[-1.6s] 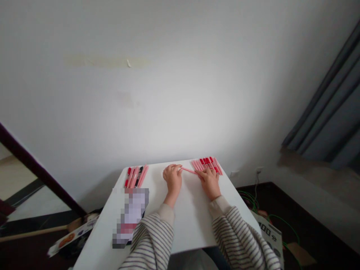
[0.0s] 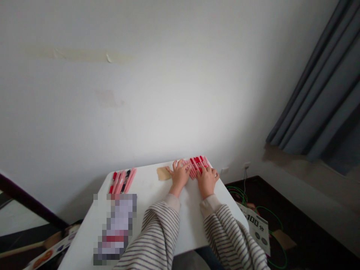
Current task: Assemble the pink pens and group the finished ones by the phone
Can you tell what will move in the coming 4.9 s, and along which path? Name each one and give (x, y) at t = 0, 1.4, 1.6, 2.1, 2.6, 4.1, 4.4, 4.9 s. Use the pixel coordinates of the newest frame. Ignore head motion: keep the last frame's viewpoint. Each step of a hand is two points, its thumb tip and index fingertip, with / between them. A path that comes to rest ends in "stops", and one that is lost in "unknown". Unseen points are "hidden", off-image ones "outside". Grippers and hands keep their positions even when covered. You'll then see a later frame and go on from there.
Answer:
pink pen: (187, 167) (179, 169) stops
pink pen barrel: (130, 181) (134, 177) (138, 176) (142, 174) (158, 175) (165, 179) stops
pink pen cap with red clip: hidden hidden hidden hidden (163, 168) (177, 178) stops
left hand: (190, 168)/(191, 164) (145, 182)/(141, 179) (143, 182)/(143, 180) (143, 183)/(146, 177) (154, 180)/(158, 173) (161, 181)/(163, 180) (160, 182)/(163, 182) (162, 182)/(163, 179)
right hand: (200, 170)/(200, 166) (174, 176)/(171, 172) (176, 176)/(172, 172) (179, 176)/(174, 173) (178, 176)/(174, 171) (180, 175)/(178, 176) stops

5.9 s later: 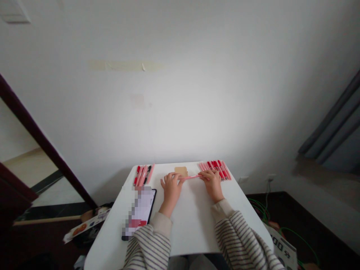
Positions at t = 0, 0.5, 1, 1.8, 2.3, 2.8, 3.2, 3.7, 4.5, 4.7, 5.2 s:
pink pen cap with red clip: (196, 176) (196, 176) (196, 177) (196, 177) (198, 176) (203, 173) (203, 172) (203, 173) (202, 173) (203, 173) (200, 177)
small pink pen tip section: hidden hidden hidden hidden hidden (198, 172) (198, 172) (198, 172) (197, 172) (198, 172) (194, 178)
left hand: (182, 179)/(182, 177) (182, 179)/(182, 177) (182, 179)/(182, 178) (184, 182)/(183, 180) (180, 180)/(182, 183) (177, 179)/(178, 178) (185, 180)/(183, 180) (188, 182)/(184, 181) (187, 180)/(183, 182) (187, 180)/(184, 182) (192, 182)/(192, 178)
right hand: (201, 174)/(198, 174) (201, 173)/(198, 174) (201, 174)/(198, 174) (201, 174)/(198, 174) (202, 173)/(200, 173) (208, 171)/(206, 171) (208, 171)/(206, 171) (207, 171)/(205, 171) (206, 172)/(205, 171) (207, 172)/(206, 171) (205, 177)/(203, 175)

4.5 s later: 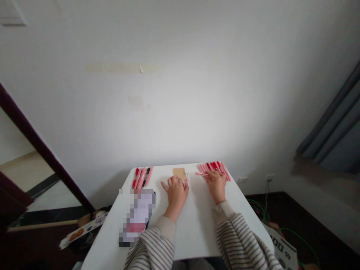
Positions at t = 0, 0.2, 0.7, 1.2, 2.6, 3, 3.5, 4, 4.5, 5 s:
pink pen cap with red clip: (202, 174) (203, 175) (200, 178) (198, 181) (203, 176) (203, 178) (200, 181) (200, 181) (201, 179) (202, 178)
small pink pen tip section: (197, 173) (197, 174) (194, 180) (193, 184) (197, 176) (197, 179) (193, 184) (193, 184) (194, 182) (191, 181)
left hand: (186, 182)/(183, 183) (186, 182)/(183, 183) (192, 184)/(192, 180) (193, 183)/(193, 182) (191, 183)/(190, 184) (192, 184)/(191, 182) stops

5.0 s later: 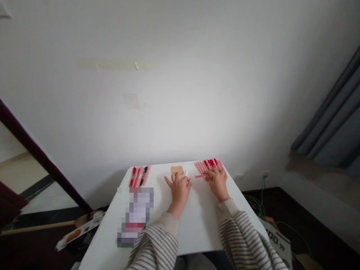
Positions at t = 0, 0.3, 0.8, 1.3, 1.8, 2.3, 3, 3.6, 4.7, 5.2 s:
pink pen barrel: hidden (183, 181) (185, 180) (185, 181) (185, 181) (183, 179) (170, 178) hidden hidden hidden
pink pen cap with red clip: (200, 176) (199, 186) stops
white pen refill: (186, 173) (185, 173) (187, 173) (189, 176) (191, 179) (196, 177) (194, 176) (191, 179) (185, 186) (187, 187)
left hand: (191, 183)/(190, 182) (185, 181)/(183, 180) (186, 180)/(184, 185) (188, 180)/(186, 182) (186, 182)/(186, 182) (179, 179)/(180, 179) (169, 178)/(166, 180) (183, 182)/(184, 180) (178, 185)/(178, 185) (177, 185)/(175, 179)
right hand: (206, 175)/(203, 173) (201, 179)/(197, 181) (199, 178)/(195, 177) (201, 176)/(196, 170) (199, 177)/(197, 177) (202, 175)/(201, 175) (201, 177)/(200, 176) (199, 177)/(197, 177) (191, 178)/(186, 179) (194, 176)/(189, 174)

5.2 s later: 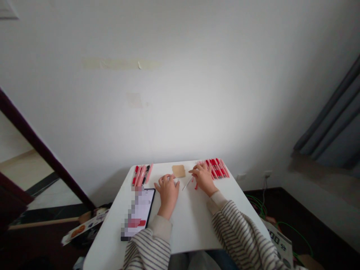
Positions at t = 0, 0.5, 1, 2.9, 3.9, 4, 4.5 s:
white pen refill: (187, 184) (188, 185) (188, 185) (187, 175) (190, 177) stops
small pink pen tip section: (192, 179) (194, 177) (194, 179) (200, 175) (195, 175) stops
left hand: (177, 183)/(175, 177) (183, 190)/(173, 175) (182, 189)/(173, 174) (186, 175)/(186, 176) (190, 178)/(190, 177) stops
right hand: (193, 174)/(189, 172) (201, 177)/(195, 174) (194, 178)/(195, 176) (201, 174)/(201, 173) (200, 174)/(197, 173) stops

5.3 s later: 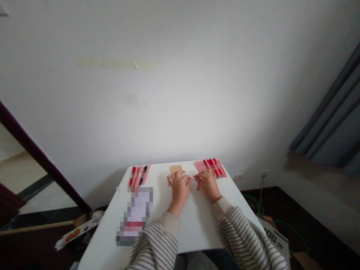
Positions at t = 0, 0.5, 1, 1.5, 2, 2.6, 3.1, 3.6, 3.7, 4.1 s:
pink pen cap with red clip: (199, 184) (199, 184) (194, 182) (192, 176) (190, 179) (197, 176) (191, 182) stops
white pen refill: (188, 181) (185, 180) (183, 179) (183, 179) (183, 180) (181, 179) (182, 182) stops
left hand: (191, 180)/(191, 180) (188, 180)/(187, 179) (184, 179)/(185, 178) (185, 179)/(185, 177) (186, 179)/(187, 179) (182, 179)/(183, 177) (178, 182)/(179, 179) (182, 187)/(181, 186) (181, 187)/(181, 187) (180, 184)/(180, 185)

